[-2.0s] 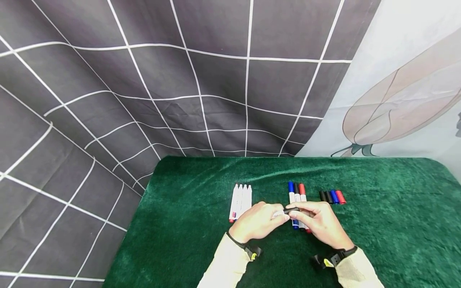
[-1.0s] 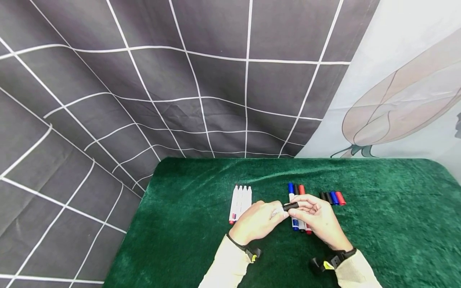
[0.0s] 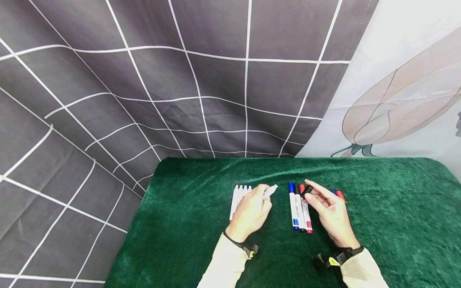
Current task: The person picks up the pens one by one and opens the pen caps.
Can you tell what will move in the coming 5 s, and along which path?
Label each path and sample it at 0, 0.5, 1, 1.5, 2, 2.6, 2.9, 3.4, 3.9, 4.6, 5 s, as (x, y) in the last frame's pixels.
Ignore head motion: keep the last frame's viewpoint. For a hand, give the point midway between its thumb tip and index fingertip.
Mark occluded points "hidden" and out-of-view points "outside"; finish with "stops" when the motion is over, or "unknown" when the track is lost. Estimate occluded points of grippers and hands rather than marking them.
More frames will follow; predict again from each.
white marker with black end: (267, 194) (253, 185) (237, 183) (229, 188) (229, 191) (230, 193) (230, 193) (231, 193) (231, 193) (230, 200) (229, 204)
black marker cap: (306, 191) (314, 187) (329, 185) (340, 187) (351, 190) (348, 193) (346, 195) stops
left hand: (272, 196) (259, 181) (241, 185) (231, 191) (231, 195) (232, 197) (232, 198) (233, 198) (233, 192) (253, 188) (278, 198)
right hand: (310, 189) (320, 185) (334, 185) (346, 188) (357, 191) (357, 196) (355, 197) (355, 198) (355, 198) (357, 193) (355, 192)

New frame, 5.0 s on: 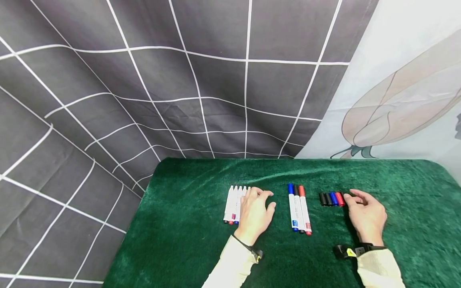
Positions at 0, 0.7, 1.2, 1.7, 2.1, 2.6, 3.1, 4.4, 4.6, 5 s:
white marker with blue end: (293, 212) (293, 212) (289, 208) (280, 205) (277, 198) (286, 202) (284, 204) (284, 208) stops
blue marker cap: (291, 189) (291, 189) (289, 188) (289, 189) (292, 184) (310, 196) (303, 204) (297, 205) stops
left hand: (277, 199) (298, 218) (297, 224) (279, 217) (272, 209) (275, 207) (286, 204) (291, 212) stops
right hand: (354, 193) (327, 193) (319, 194) (317, 195) (315, 194) (310, 193) (299, 201) (295, 204) stops

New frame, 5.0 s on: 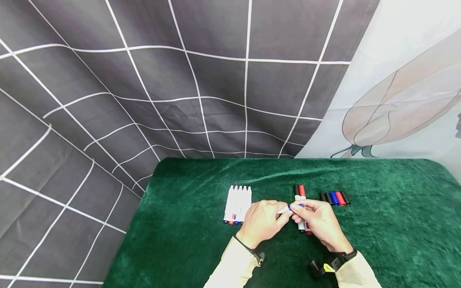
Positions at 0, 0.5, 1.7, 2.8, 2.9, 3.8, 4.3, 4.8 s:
white marker with blue end: (283, 210) (282, 211) (282, 210) (277, 201) (273, 198) (243, 182) (232, 185) (225, 189)
blue marker cap: (297, 206) (295, 207) (295, 207) (298, 194) (303, 191) (329, 188) (353, 189) (353, 192)
left hand: (292, 214) (291, 217) (291, 216) (285, 203) (280, 200) (245, 183) (234, 186) (226, 191)
right hand: (296, 206) (294, 208) (294, 205) (301, 191) (305, 189) (334, 190) (359, 193) (363, 195)

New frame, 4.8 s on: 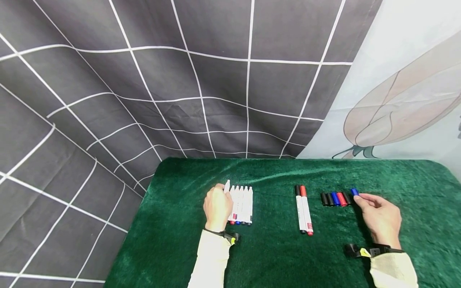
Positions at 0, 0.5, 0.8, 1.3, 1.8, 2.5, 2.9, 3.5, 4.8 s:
white marker with blue end: (226, 189) (226, 191) (227, 192) (227, 192) (228, 192) (226, 200) (224, 204) stops
left hand: (228, 191) (226, 197) (227, 198) (227, 199) (227, 199) (242, 185) (259, 189) (291, 209) (301, 228)
right hand: (364, 195) (365, 198) (363, 200) (362, 200) (362, 200) (359, 195) (342, 194) (326, 194) (325, 194)

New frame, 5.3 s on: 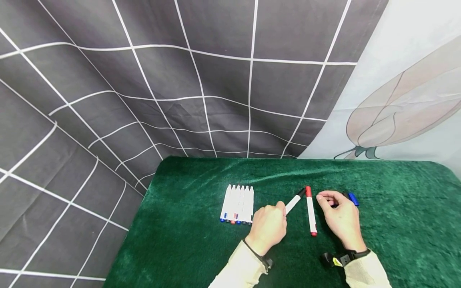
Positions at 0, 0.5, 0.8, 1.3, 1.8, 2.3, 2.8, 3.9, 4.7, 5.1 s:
black marker cap: (302, 193) (308, 189) (315, 197) (310, 203) (298, 207) (297, 207) stops
left hand: (287, 217) (285, 210) (285, 210) (274, 205) (288, 204) (294, 210) (293, 212) (291, 214) stops
right hand: (324, 196) (324, 191) (322, 191) (311, 200) (298, 206) (297, 209) stops

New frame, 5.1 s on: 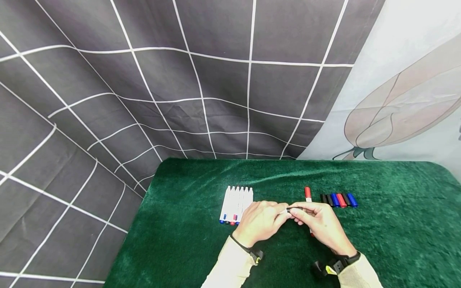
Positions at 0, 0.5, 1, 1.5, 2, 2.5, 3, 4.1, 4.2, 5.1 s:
white marker with black end: (283, 211) (282, 211) (281, 212) (280, 212) (280, 210) (279, 208) (277, 202) (245, 186) (241, 186) (225, 189)
black marker cap: (293, 209) (293, 209) (293, 209) (293, 209) (293, 207) (291, 204) (301, 196) (338, 188) (341, 187) (355, 193)
left hand: (290, 217) (290, 216) (291, 216) (290, 216) (289, 216) (289, 210) (281, 203) (247, 187) (243, 186) (226, 192)
right hand: (294, 210) (293, 210) (293, 210) (292, 210) (291, 207) (295, 205) (303, 195) (343, 189) (346, 189) (360, 194)

